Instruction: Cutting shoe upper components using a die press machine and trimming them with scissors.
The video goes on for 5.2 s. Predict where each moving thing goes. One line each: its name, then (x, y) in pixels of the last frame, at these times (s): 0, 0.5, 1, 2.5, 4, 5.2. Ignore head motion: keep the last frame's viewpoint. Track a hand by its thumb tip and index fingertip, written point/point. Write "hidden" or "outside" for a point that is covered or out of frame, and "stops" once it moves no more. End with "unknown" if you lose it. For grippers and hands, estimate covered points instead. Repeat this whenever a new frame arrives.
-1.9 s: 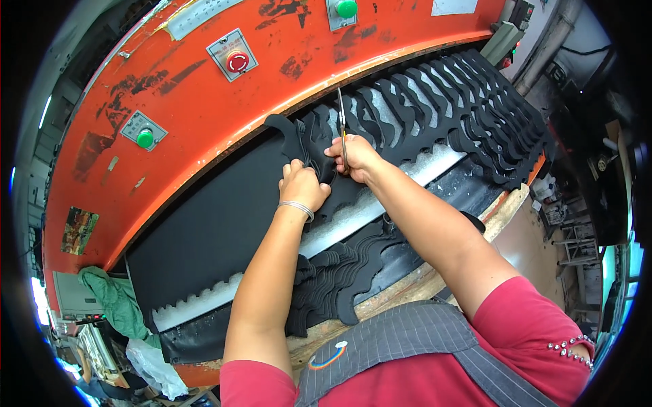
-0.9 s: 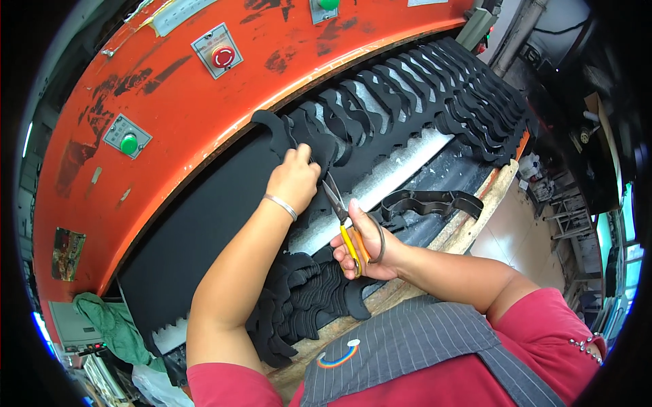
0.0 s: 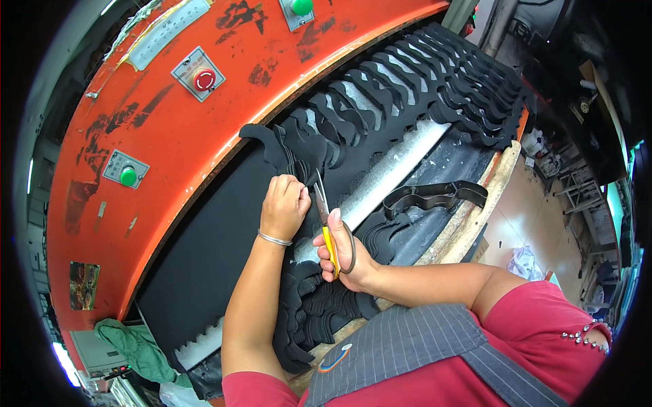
yellow-handled scissors: (326, 222) (321, 220) (319, 204) (320, 198) (321, 191) (310, 179)
left hand: (304, 191)/(301, 188) (308, 188)/(305, 184) (306, 188)/(304, 186) (309, 191)/(308, 185) (303, 173)/(302, 164) (295, 175)/(294, 168)
right hand: (340, 209)/(317, 245) (334, 209)/(307, 239) (328, 198)/(308, 226) (320, 198)/(312, 223) (329, 171)/(320, 215) (315, 166)/(310, 208)

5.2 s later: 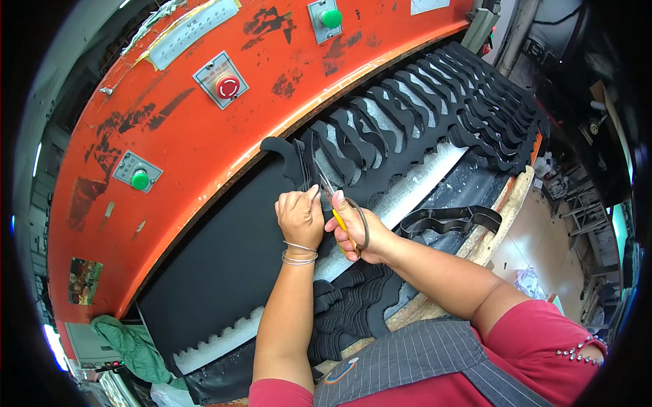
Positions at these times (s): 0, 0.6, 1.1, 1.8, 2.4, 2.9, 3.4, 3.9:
yellow-handled scissors: (334, 201) (331, 194) (332, 192) (340, 176) (349, 187) (314, 173) (319, 162) (336, 148)
curved black shoe upper piece: (310, 171) (309, 169) (310, 168) (317, 165) (301, 161) (294, 160) stops
left hand: (317, 195)/(317, 188) (317, 197)/(317, 188) (320, 196)/(319, 189) (318, 195)/(319, 188) (295, 175)/(291, 196) (291, 179)/(292, 201) stops
right hand: (341, 189)/(331, 230) (336, 190)/(329, 228) (340, 177)/(330, 223) (347, 165)/(332, 202) (360, 165)/(335, 209) (329, 145)/(302, 195) (337, 139)/(309, 182) (345, 130)/(326, 168)

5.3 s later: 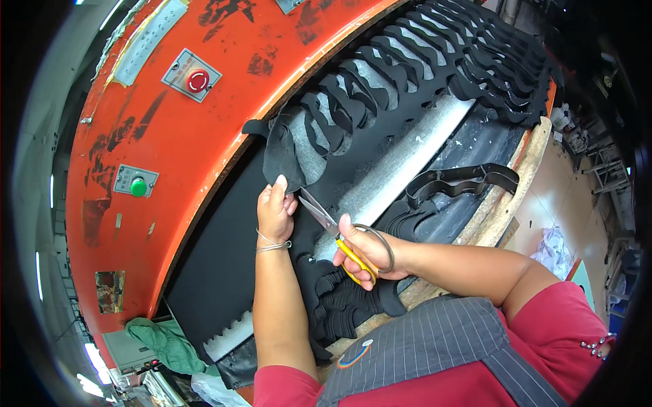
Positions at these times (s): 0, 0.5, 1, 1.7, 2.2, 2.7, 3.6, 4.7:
yellow-handled scissors: (338, 235) (319, 217) (318, 216) (310, 224) (315, 221) (334, 207) (289, 211) (299, 197)
curved black shoe upper piece: (280, 158) (269, 158) (266, 159) (264, 157) (262, 159) (270, 155) (266, 158) (270, 144)
left hand: (281, 176)/(283, 186) (268, 184)/(273, 190) (264, 184)/(269, 194) (257, 183)/(262, 200) (259, 185)/(262, 196) (271, 182)/(281, 198) (264, 186)/(274, 204) (260, 163)/(274, 166)
right hand: (346, 214)/(340, 264) (323, 203)/(328, 245) (318, 210)/(329, 243) (315, 216)/(313, 251) (316, 217)/(330, 252) (333, 211)/(356, 236) (296, 188)/(289, 238) (304, 190)/(303, 235)

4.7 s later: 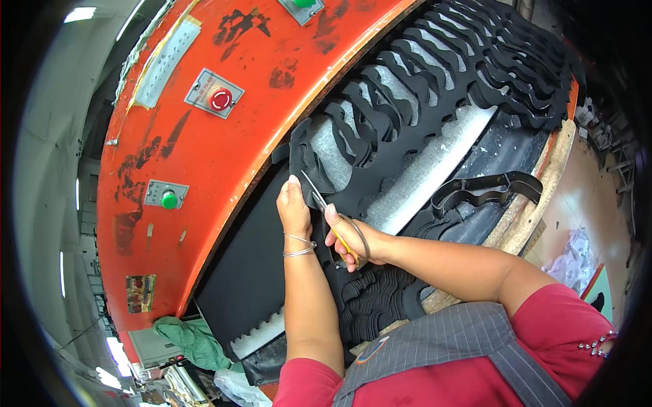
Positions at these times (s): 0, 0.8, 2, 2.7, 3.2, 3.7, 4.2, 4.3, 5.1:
yellow-handled scissors: (327, 211) (313, 217) (320, 213) (316, 217) (319, 214) (315, 206) (314, 206) (314, 208) (321, 217)
curved black shoe upper piece: (298, 158) (288, 174) (274, 174) (274, 181) (277, 176) (276, 177) (268, 181) (269, 181) (242, 227)
left hand: (289, 176)/(303, 179) (293, 181)/(301, 196) (291, 177)/(303, 188) (292, 181)/(302, 192) (296, 179)/(305, 190) (293, 180)/(304, 187) (288, 183)/(301, 188) (289, 184)/(301, 189) (256, 211)/(272, 217)
right hand: (331, 205)/(331, 245) (301, 220)/(316, 244) (325, 206)/(320, 239) (308, 222)/(320, 244) (315, 219)/(319, 244) (314, 207)/(318, 239) (315, 203)/(323, 239) (315, 204)/(323, 240) (321, 203)/(329, 240)

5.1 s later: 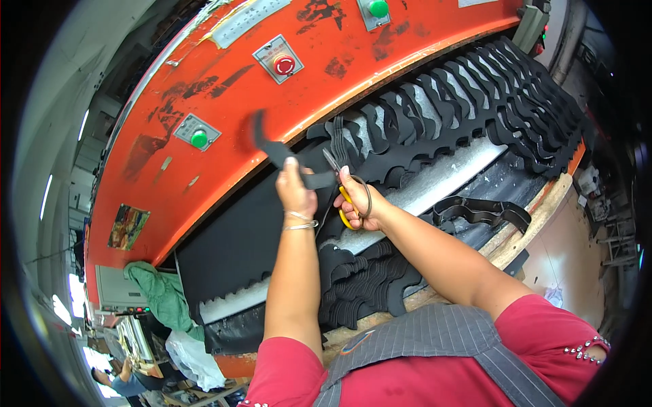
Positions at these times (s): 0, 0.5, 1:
yellow-handled scissors: (340, 180) (417, 218) (434, 211)
curved black shoe upper piece: (280, 156) (292, 324) (292, 324)
left hand: (284, 158)/(297, 168) (271, 310)/(271, 302) (384, 196)/(379, 183)
right hand: (345, 166)/(340, 204) (422, 215)/(421, 247) (435, 219)/(432, 245)

